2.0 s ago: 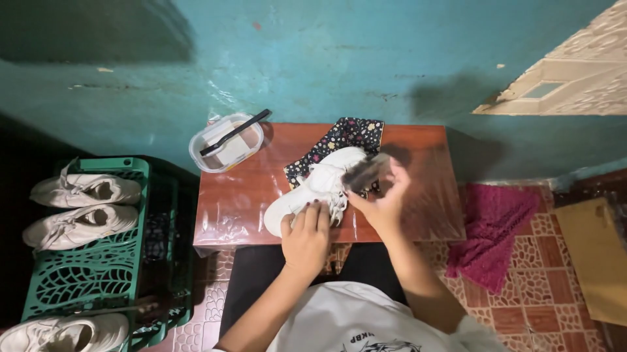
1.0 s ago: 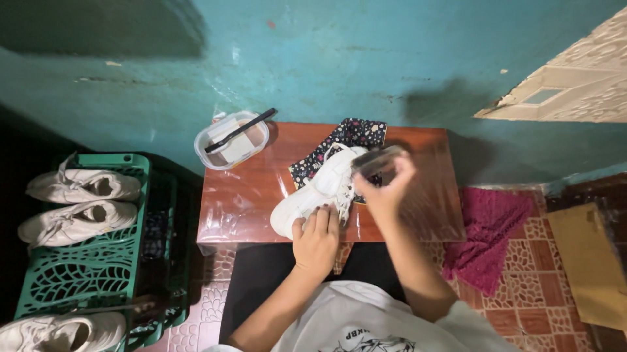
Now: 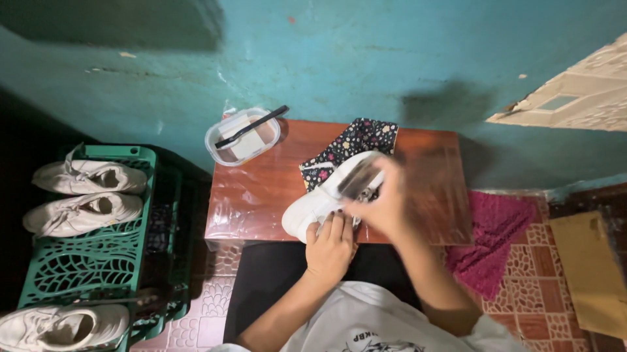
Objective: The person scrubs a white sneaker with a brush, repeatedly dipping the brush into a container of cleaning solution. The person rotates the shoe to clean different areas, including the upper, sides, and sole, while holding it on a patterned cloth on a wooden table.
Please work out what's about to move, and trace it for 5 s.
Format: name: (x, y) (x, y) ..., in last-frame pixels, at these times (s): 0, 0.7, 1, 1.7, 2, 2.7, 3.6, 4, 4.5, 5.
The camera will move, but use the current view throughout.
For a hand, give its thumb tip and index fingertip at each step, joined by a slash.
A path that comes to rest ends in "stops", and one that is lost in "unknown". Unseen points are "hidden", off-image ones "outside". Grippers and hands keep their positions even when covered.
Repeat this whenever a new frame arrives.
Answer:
white sneaker: (331, 196) (323, 196) (323, 191) (326, 190) (326, 190) (318, 190) (321, 193) (338, 187) (346, 186) (343, 187)
scrub brush with black bristles: (361, 178) (316, 143) (239, 132) (231, 141) (232, 139) (262, 122) (312, 125) (415, 179) (385, 178) (378, 191)
left hand: (347, 230)/(349, 214) (341, 214)/(341, 206) (339, 212)/(339, 205) (350, 219)/(343, 217) (346, 214)/(343, 217) (335, 210)/(337, 203) (337, 210)/(337, 202) (343, 219)/(343, 206) (343, 214)/(340, 198) (338, 212)/(335, 199)
right hand: (339, 199)/(371, 156) (310, 146)/(337, 107) (223, 137)/(251, 94) (217, 150)/(242, 114) (218, 150)/(245, 113) (253, 116)/(288, 96) (311, 124)/(333, 100) (414, 184)/(449, 176) (372, 203)/(405, 169) (369, 217)/(390, 185)

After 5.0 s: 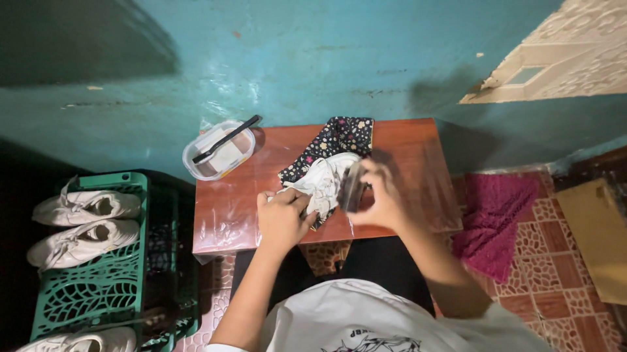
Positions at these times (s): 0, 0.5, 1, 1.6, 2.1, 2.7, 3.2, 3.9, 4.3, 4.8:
scrub brush with black bristles: (352, 187) (360, 181) (360, 175) (355, 170) (358, 156) (346, 164) (343, 160) (354, 189) (389, 171) (347, 184)
left hand: (313, 213)/(309, 200) (315, 214)/(311, 199) (314, 211)/(311, 198) (314, 212)/(311, 199) (315, 212)/(312, 197) (316, 213)/(313, 199) (317, 213)/(312, 198) (316, 213)/(311, 200) (313, 210)/(306, 198) (297, 186)/(290, 179)
right hand: (346, 214)/(361, 180) (348, 205)/(363, 180) (349, 195)/(373, 167) (341, 190)/(359, 161) (346, 172)/(369, 147) (337, 185)/(356, 151) (328, 178)/(353, 147) (345, 216)/(374, 176) (396, 172)/(405, 165) (333, 205)/(360, 178)

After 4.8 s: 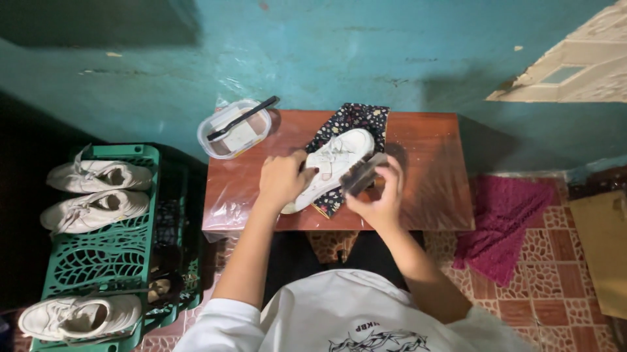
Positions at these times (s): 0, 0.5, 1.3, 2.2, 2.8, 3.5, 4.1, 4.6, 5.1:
scrub brush with black bristles: (363, 173) (377, 160) (364, 172) (366, 156) (381, 159) (358, 172) (361, 177) (371, 175) (361, 177)
left hand: (312, 171)/(306, 164) (318, 177)/(310, 171) (316, 193)/(314, 192) (323, 199)/(318, 168) (322, 203)/(317, 170) (322, 204)/(317, 170) (322, 204)/(316, 169) stops
right hand: (347, 194)/(378, 169) (356, 173)/(395, 154) (349, 190)/(387, 162) (355, 173)/(390, 142) (361, 173)/(401, 145) (344, 191)/(375, 154) (345, 197)/(379, 161) (357, 191)/(398, 164) (348, 194)/(387, 166)

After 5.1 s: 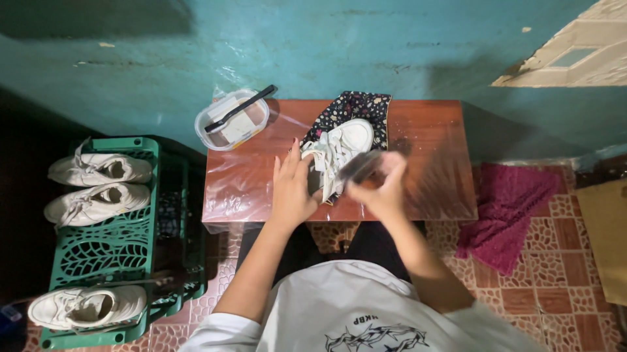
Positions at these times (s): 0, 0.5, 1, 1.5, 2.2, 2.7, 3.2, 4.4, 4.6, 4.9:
scrub brush with black bristles: (360, 167) (347, 179) (344, 188) (348, 177) (363, 165) (389, 151) (394, 146) (357, 172) (379, 167) (381, 152)
left hand: (320, 195)/(311, 157) (319, 194)/(309, 155) (319, 193)/(308, 154) (320, 192)/(308, 153) (320, 192)/(309, 154) (320, 193)/(308, 154) (321, 192)/(309, 154) (320, 191)/(309, 155) (315, 187)/(307, 155) (332, 199)/(333, 174)
right hand: (347, 184)/(387, 155) (334, 205)/(367, 163) (333, 215)/(361, 172) (333, 197)/(369, 160) (349, 185)/(386, 153) (374, 164)/(423, 135) (379, 163)/(429, 134) (357, 203)/(368, 155) (370, 197)/(410, 146) (369, 175)/(418, 135)

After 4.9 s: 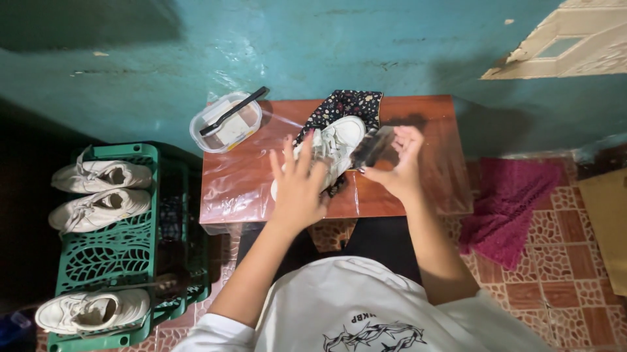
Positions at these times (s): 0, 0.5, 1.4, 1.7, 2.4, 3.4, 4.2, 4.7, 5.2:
scrub brush with black bristles: (372, 148) (409, 149) (421, 148) (424, 149) (420, 148) (412, 146) (427, 146) (419, 144) (362, 165)
left hand: (324, 195)/(324, 170) (340, 174)/(334, 162) (335, 157)/(331, 139) (336, 152)/(333, 137) (333, 170)/(337, 166) (339, 175)/(340, 163) (347, 169)/(345, 174) (338, 178)/(336, 176) (326, 157)/(324, 163)
right hand: (361, 171)/(407, 129) (395, 167)/(451, 138) (404, 166)/(462, 140) (407, 167)/(466, 141) (403, 163)/(460, 139) (388, 167)/(446, 138) (401, 164)/(464, 142) (395, 162)/(456, 138) (348, 195)/(386, 152)

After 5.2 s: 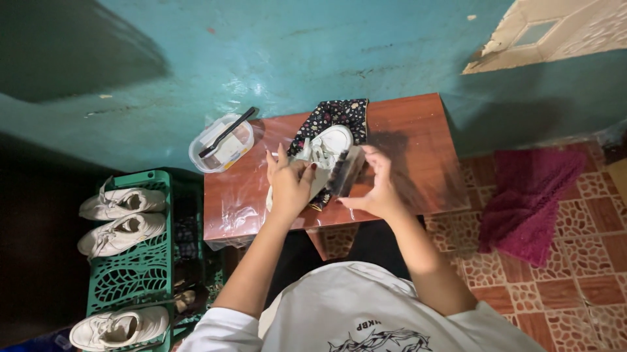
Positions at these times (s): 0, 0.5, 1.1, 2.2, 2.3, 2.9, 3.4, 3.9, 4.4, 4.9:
scrub brush with black bristles: (346, 172) (333, 177) (335, 174) (385, 165) (389, 165) (327, 185) (325, 181) (327, 187) (307, 206) (333, 174)
left hand: (313, 168)/(312, 173) (292, 195)/(293, 188) (301, 217)/(304, 194) (318, 214)/(322, 199) (320, 213)/(325, 195) (302, 190)/(315, 172) (289, 214)/(297, 196) (290, 224)/(298, 197) (287, 220)/(295, 192) (291, 200)/(289, 191)
right hand: (335, 203)/(368, 156) (320, 197)/(351, 158) (322, 193)/(355, 156) (377, 176)/(424, 154) (382, 177)/(427, 156) (318, 203)/(350, 167) (310, 198)/(343, 163) (318, 207)/(344, 166) (301, 229)/(317, 190) (323, 193)/(359, 156)

